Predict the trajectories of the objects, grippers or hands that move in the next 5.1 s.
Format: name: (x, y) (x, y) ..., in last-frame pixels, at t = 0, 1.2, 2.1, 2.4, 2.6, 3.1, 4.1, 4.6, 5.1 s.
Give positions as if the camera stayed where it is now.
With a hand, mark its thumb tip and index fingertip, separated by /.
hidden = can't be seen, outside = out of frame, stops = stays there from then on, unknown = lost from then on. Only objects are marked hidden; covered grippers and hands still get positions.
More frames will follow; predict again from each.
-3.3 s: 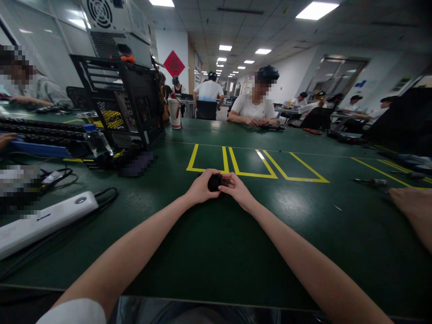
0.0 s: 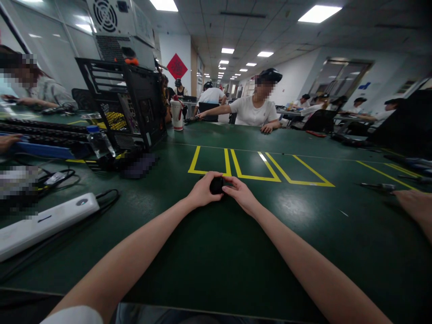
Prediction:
black computer mouse: (216, 185) (216, 185) (216, 186) (216, 186) (216, 186) (216, 185) (210, 181) (211, 182) (174, 322)
black mouse shell piece: hidden hidden hidden hidden hidden hidden (230, 191) (234, 191) (207, 323)
left hand: (222, 195)/(223, 175) (222, 195)/(223, 176) (222, 195)/(223, 176) (222, 195)/(223, 176) (222, 195)/(223, 176) (222, 196)/(223, 176) (218, 188)/(214, 174) (219, 192)/(217, 175) outside/(200, 279)
right hand: (224, 188)/(223, 178) (223, 189)/(224, 179) (224, 187)/(224, 178) (223, 190)/(224, 179) (224, 188)/(225, 179) (225, 191)/(225, 180) (226, 197)/(226, 182) (231, 195)/(233, 184) outside/(198, 283)

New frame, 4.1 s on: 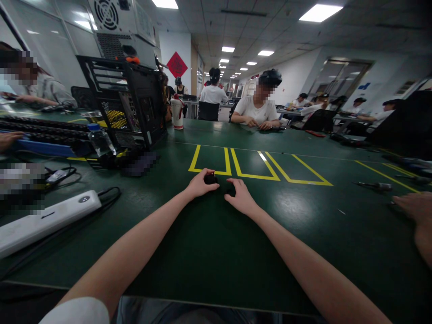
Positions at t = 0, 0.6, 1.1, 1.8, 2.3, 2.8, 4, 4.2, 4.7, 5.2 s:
black computer mouse: (210, 179) (211, 181) (176, 312) (120, 290) (98, 263) (82, 243) (219, 184) stops
black mouse shell piece: (230, 189) (234, 190) (208, 314) hidden hidden hidden hidden hidden hidden hidden
left hand: (218, 186)/(215, 172) (220, 190)/(217, 173) outside/(200, 272) (125, 298)/(140, 270) unknown
right hand: (226, 195)/(226, 180) (231, 193)/(233, 182) outside/(199, 277) outside/(131, 246) (313, 249)/(314, 232) (318, 250)/(315, 240) (225, 187)/(224, 178) (225, 189)/(224, 179) (224, 186)/(223, 176) (225, 185)/(225, 177)

